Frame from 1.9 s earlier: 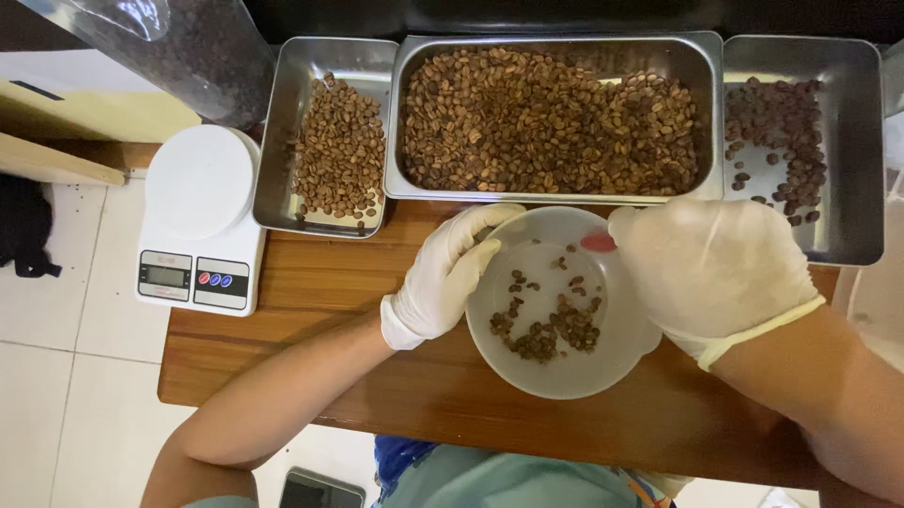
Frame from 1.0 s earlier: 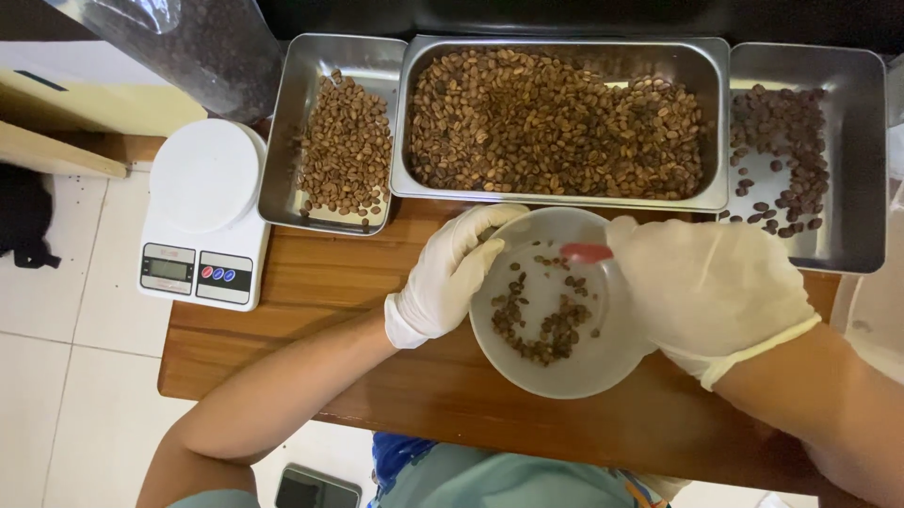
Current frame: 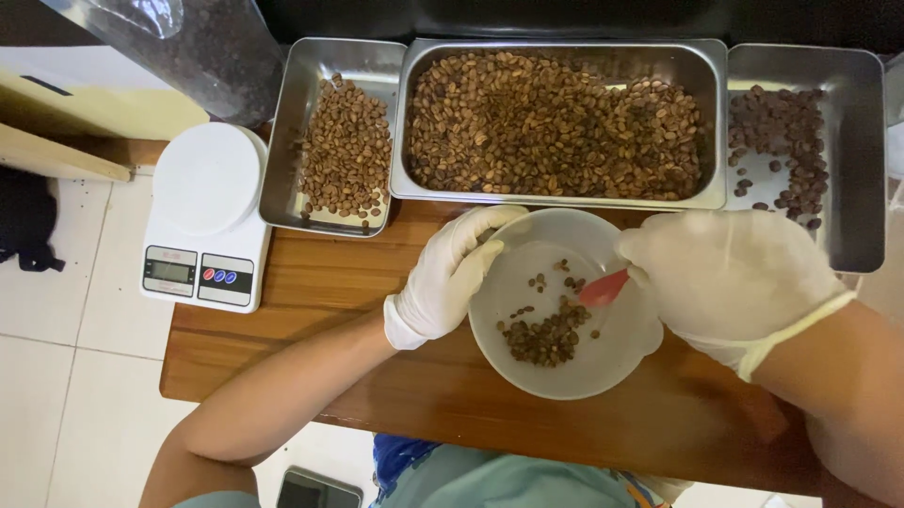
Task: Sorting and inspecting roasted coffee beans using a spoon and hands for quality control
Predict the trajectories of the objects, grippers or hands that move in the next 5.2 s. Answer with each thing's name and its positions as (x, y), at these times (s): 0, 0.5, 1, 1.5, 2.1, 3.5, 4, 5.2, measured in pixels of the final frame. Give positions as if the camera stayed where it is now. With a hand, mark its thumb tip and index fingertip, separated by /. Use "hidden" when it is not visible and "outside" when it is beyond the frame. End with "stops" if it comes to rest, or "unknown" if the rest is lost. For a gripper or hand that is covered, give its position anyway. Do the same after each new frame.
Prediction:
small red plastic spoon: (605, 289) (586, 290) (584, 294) (599, 296) (596, 301) (600, 262) (599, 263) (468, 178)
right hand: (661, 269)/(658, 282) (616, 287)/(616, 282) (644, 297)/(623, 283) (648, 275)/(624, 284) (630, 254)/(645, 280) (651, 225)/(660, 252) (652, 224)/(672, 254) (523, 140)/(514, 175)

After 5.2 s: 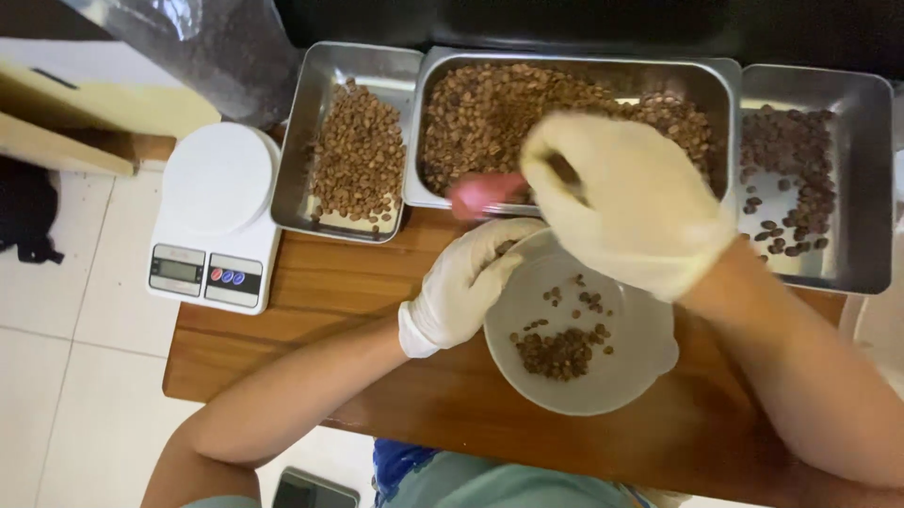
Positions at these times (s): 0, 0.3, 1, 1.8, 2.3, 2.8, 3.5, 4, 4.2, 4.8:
small red plastic spoon: (487, 192) (391, 115) (604, 288) (592, 321) (603, 347) (591, 288) (587, 277) (497, 190) (387, 111) (595, 255)
left hand: (519, 250)/(550, 232) (505, 256)/(519, 253) (523, 252)/(544, 232) (522, 253)/(543, 234) (522, 252)/(545, 236) (516, 255)/(541, 233) (530, 253)/(554, 238) (521, 258)/(543, 232) (516, 253)/(538, 247) (519, 261)/(541, 238)
right hand: (544, 157)/(533, 190) (416, 127)/(449, 140) (641, 322)/(638, 281) (651, 309)/(628, 307) (664, 332)/(644, 326) (638, 245)/(618, 259) (635, 237)/(629, 262) (552, 148)/(536, 176) (423, 114)/(418, 101) (660, 272)/(635, 233)

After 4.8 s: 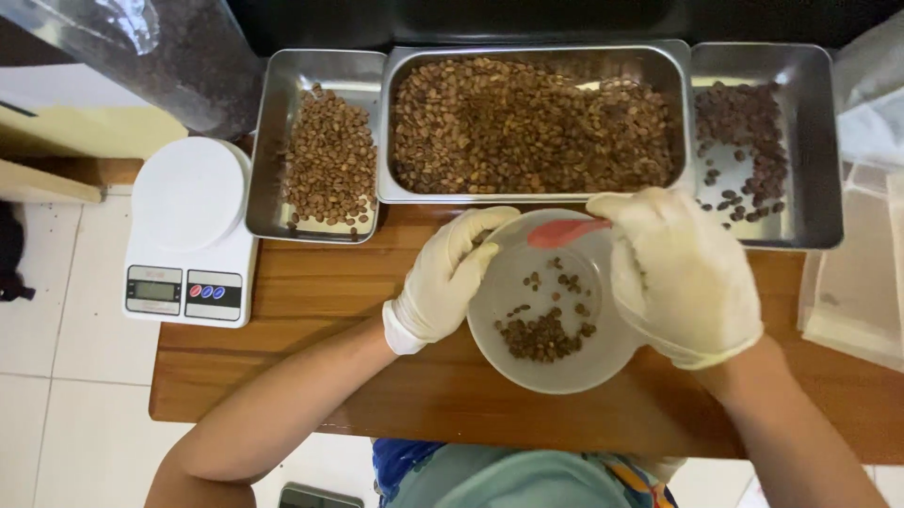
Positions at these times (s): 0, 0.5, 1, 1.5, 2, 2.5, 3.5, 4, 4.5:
small red plastic spoon: (565, 231) (558, 271) (552, 272) (572, 250) (561, 277) (546, 293) (527, 314) (525, 329) (533, 306)
right hand: (627, 241)/(600, 206) (618, 266)/(589, 242) (613, 270)/(579, 247) (629, 255)/(606, 243) (605, 278)/(599, 281) (591, 289)/(580, 287) (568, 303)/(542, 295) (559, 318)/(562, 327) (568, 301)/(552, 290)

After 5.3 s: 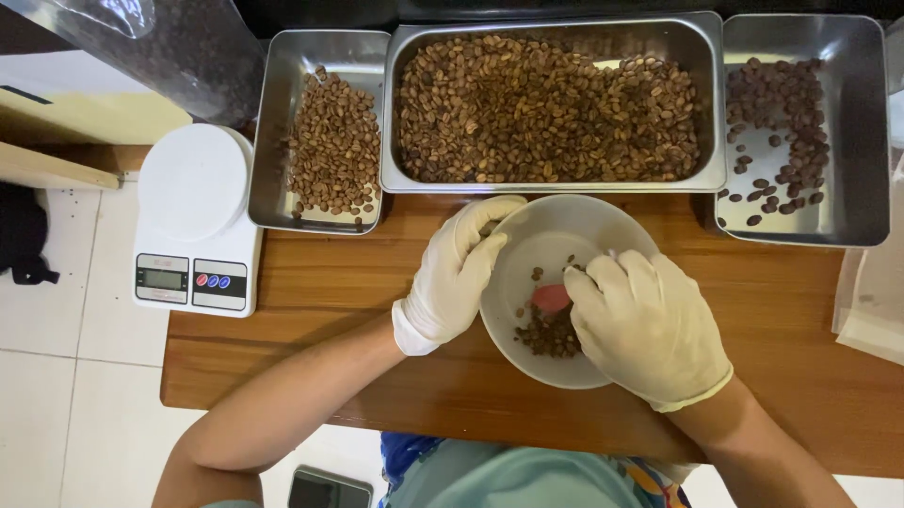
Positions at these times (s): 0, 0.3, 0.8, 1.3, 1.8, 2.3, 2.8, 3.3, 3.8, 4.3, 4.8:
small red plastic spoon: (551, 298) (551, 303) (544, 297) (536, 320) (546, 288) (538, 328) (545, 321) (361, 136) (576, 174) (643, 267) (638, 296)
left hand: (499, 232)/(525, 211) (499, 235)/(526, 212) (499, 231)/(525, 211) (497, 234)/(527, 211) (501, 230)/(528, 211) (501, 233)/(528, 209) (503, 240)/(528, 214) (494, 244)/(472, 263) (506, 239)/(490, 195) (670, 469)/(696, 428) (720, 465)/(726, 429)
right hand: (596, 288)/(591, 298) (589, 298)/(585, 293) (600, 291)/(578, 289) (581, 314)/(557, 304) (590, 288)/(569, 273) (578, 313)/(559, 310) (593, 305)/(561, 295) (405, 119)/(374, 127) (630, 163)/(607, 138) (705, 283)/(710, 272) (694, 299)/(676, 297)

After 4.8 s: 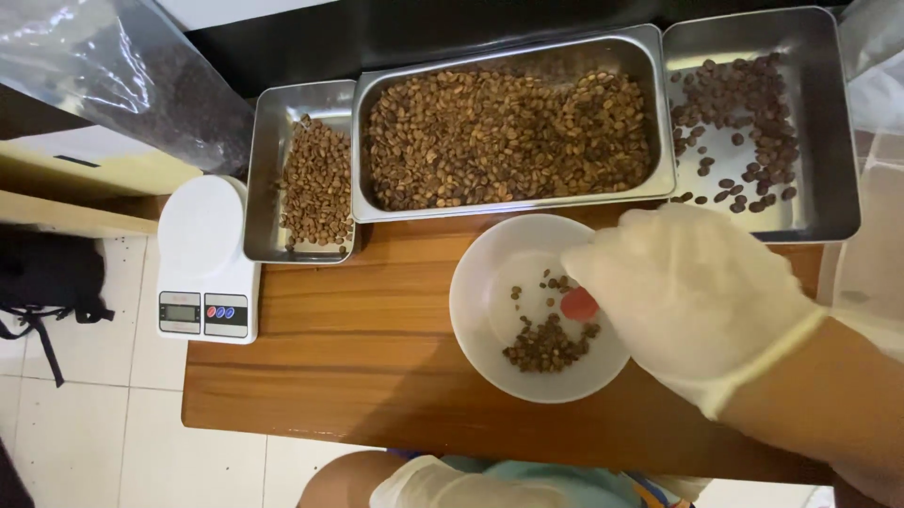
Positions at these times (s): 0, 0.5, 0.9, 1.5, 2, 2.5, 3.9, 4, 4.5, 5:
small red plastic spoon: (579, 303) (561, 290) (560, 305) (541, 302) (542, 285) (545, 261) (600, 224) (604, 222) (519, 239) (503, 273)
translucent white plastic bowl: (544, 308) (544, 308) (544, 308) (540, 295) (538, 293) (535, 302) (528, 297) (524, 296) stops
left hand: (580, 458)/(601, 426) (478, 294)/(471, 224) (476, 279)/(479, 219) (457, 263)/(471, 224) (453, 260)/(473, 222) (442, 261)/(462, 234) (447, 255)/(473, 227) (442, 254)/(469, 229) (434, 255)/(461, 231) (433, 255)/(460, 229)
right hand: (630, 303)/(617, 301) (584, 279)/(591, 283) (608, 257)/(604, 289) (555, 269)/(568, 283) (585, 241)/(580, 274) (586, 223)/(600, 258) unknown

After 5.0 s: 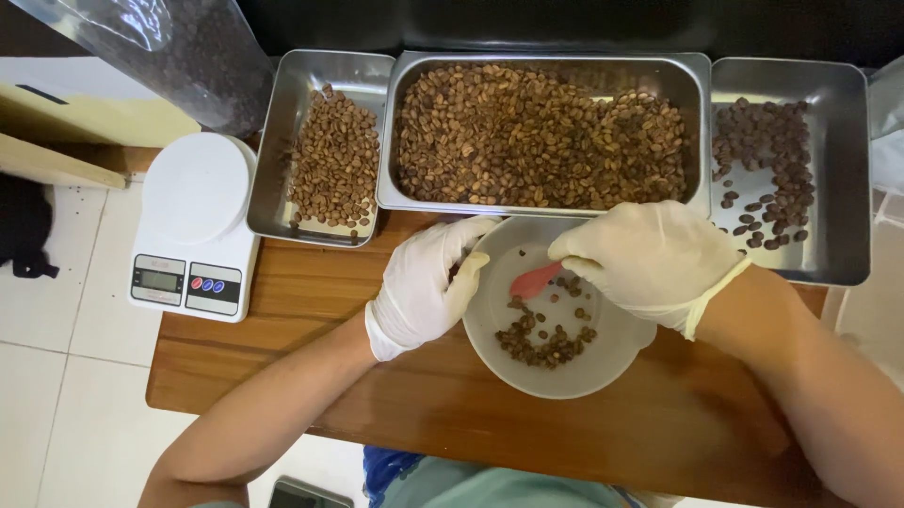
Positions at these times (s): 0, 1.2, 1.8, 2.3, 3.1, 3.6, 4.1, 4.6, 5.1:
small red plastic spoon: (535, 279) (548, 310) (569, 298) (495, 208) (518, 199) (597, 240) (726, 224) (668, 215) (666, 243)
left hand: (480, 253)/(503, 229) (482, 253)/(505, 232) (480, 255)/(503, 230) (482, 260)/(491, 242) (462, 286)/(485, 219) (452, 285)/(498, 220) (455, 285)/(489, 228) (457, 258)/(479, 241) (446, 223)/(507, 222)
right hand: (582, 251)/(568, 272) (587, 278)/(605, 303) (614, 263)/(597, 287) (552, 184)/(520, 170) (608, 184)/(557, 174) (655, 258)/(633, 230) (729, 263)/(716, 221) (632, 276)/(608, 251) (639, 267)/(654, 288)

